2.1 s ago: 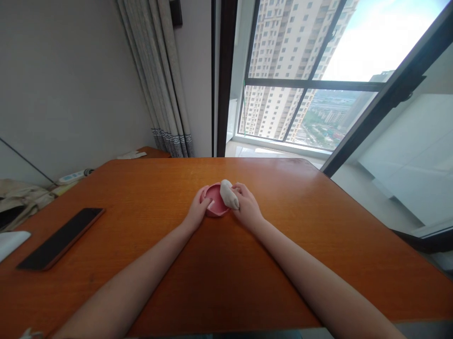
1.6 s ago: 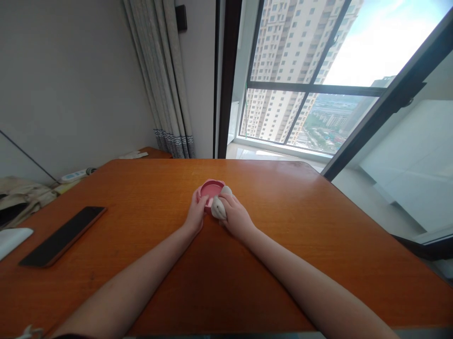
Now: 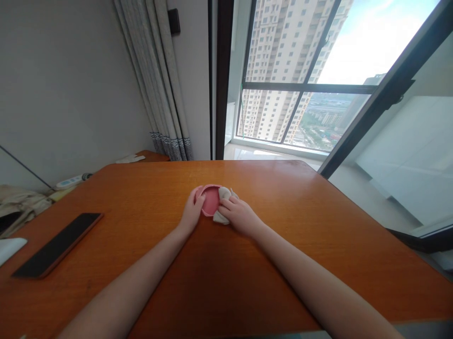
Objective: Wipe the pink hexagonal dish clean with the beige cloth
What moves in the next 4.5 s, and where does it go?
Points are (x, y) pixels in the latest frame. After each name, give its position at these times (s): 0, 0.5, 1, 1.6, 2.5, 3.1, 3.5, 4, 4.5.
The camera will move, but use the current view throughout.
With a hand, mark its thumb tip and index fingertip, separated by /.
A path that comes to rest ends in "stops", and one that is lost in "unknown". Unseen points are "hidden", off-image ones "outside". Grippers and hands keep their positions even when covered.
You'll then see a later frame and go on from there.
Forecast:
beige cloth: (223, 204) (224, 204) (224, 203) (222, 209) (223, 204) (222, 203) (226, 202) (243, 189) (228, 203)
right hand: (223, 210)/(221, 211) (224, 212)/(222, 213) (221, 211)/(221, 213) (220, 214)/(218, 213) (222, 213)/(220, 212) (220, 214)/(217, 213) (219, 212)/(218, 214) (239, 199)/(242, 180) (222, 204)/(226, 188)

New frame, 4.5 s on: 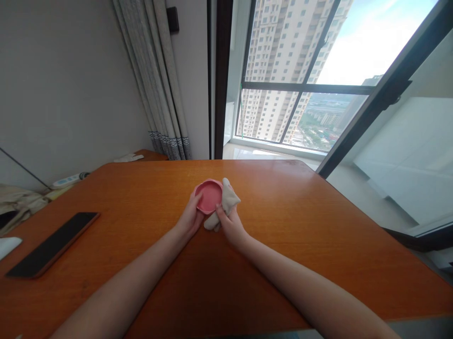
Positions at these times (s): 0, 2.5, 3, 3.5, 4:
pink hexagonal dish: (209, 196) (215, 203) (216, 206) (213, 209) (214, 210)
beige cloth: (226, 202) (234, 196) (233, 197) (230, 198) (229, 198)
left hand: (204, 192)/(207, 188) (209, 196)/(211, 191) (213, 201)/(213, 194) (210, 198)/(212, 193) (210, 197)/(210, 194)
right hand: (219, 202)/(224, 187) (229, 193)/(224, 186) (228, 193)/(222, 187) (225, 198)/(221, 187) (224, 200)/(219, 186)

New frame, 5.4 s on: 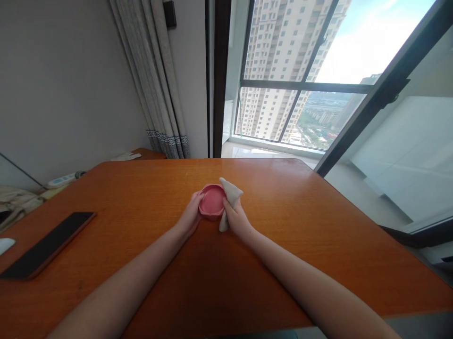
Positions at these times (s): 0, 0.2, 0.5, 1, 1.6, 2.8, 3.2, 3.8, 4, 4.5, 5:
pink hexagonal dish: (212, 202) (217, 205) (209, 197) (209, 198) (210, 199) hidden (273, 188) stops
beige cloth: (229, 198) (232, 193) (226, 206) (227, 206) (229, 201) (224, 208) (224, 208) (223, 213) (216, 208) (206, 199) (210, 200)
left hand: (205, 193)/(207, 191) (208, 196)/(211, 194) (201, 194)/(203, 190) (201, 194)/(202, 189) (202, 193)/(205, 190) (222, 229)/(227, 219) (219, 222)/(222, 224) (222, 215)/(218, 215) (202, 191)/(199, 191) (178, 192)/(173, 192) (182, 193)/(181, 194)
right hand: (224, 196)/(225, 183) (227, 192)/(221, 186) (225, 194)/(219, 192) (223, 196)/(219, 193) (225, 194)/(222, 191) unknown

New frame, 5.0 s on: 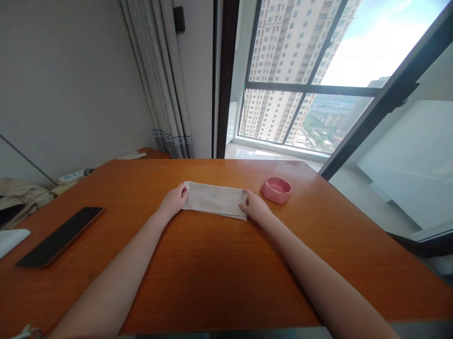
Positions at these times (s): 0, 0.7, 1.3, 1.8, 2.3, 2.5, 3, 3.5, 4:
beige cloth: (214, 200) (213, 202) (209, 200) (208, 200) (212, 200) (212, 200) (222, 210) (297, 229) (303, 228)
left hand: (187, 192)/(187, 193) (185, 192)/(185, 190) (186, 194)/(182, 190) (188, 190)/(191, 184) (221, 211)/(224, 213) (227, 215)/(226, 213) (210, 197)/(211, 191) (214, 206)/(213, 196) (223, 221)/(229, 215)
right hand: (242, 205)/(243, 192) (243, 203)/(242, 188) (227, 204)/(237, 193) (227, 209)/(229, 197) (227, 209)/(231, 191) (230, 208)/(233, 190) (221, 214)/(228, 218) (294, 233)/(294, 216) (224, 216)/(213, 200)

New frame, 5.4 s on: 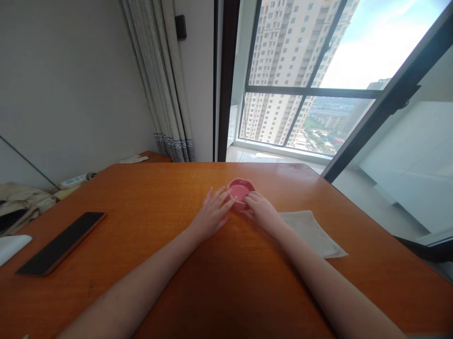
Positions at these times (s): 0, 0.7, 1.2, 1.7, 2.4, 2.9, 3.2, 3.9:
pink hexagonal dish: (241, 192) (162, 189) stops
beige cloth: (311, 234) (311, 234) (304, 237) (212, 227) (127, 239) stops
left hand: (228, 215)/(235, 204) (170, 201)/(165, 194) (169, 201)/(166, 192) (232, 240)/(235, 220) (154, 230)/(152, 216) (232, 210)/(237, 205) (232, 215)/(237, 214) (171, 193)/(165, 187)
right hand: (242, 208)/(244, 209) (266, 199)/(264, 197) (290, 223)/(282, 218) (247, 199)/(245, 191) (247, 204)/(247, 199) (233, 206)/(229, 190) (233, 211)/(224, 204) (237, 202)/(232, 197)

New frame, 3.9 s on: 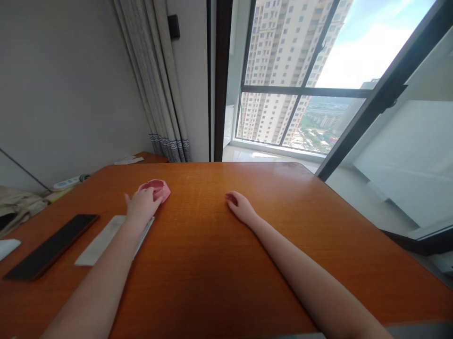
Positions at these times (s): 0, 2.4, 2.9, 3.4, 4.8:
pink hexagonal dish: (154, 192) hidden (213, 204) (203, 200) (202, 202)
beige cloth: (112, 240) (224, 209) (220, 202) (212, 201) (214, 208)
left hand: (163, 195)/(157, 188) (201, 192)/(205, 200) (206, 205)/(207, 193) (203, 201)/(200, 193) (207, 206)/(196, 189)
right hand: (230, 202)/(225, 197) (229, 194)/(223, 190) (214, 224)/(216, 215) (210, 215)/(206, 219) (213, 218)/(213, 220)

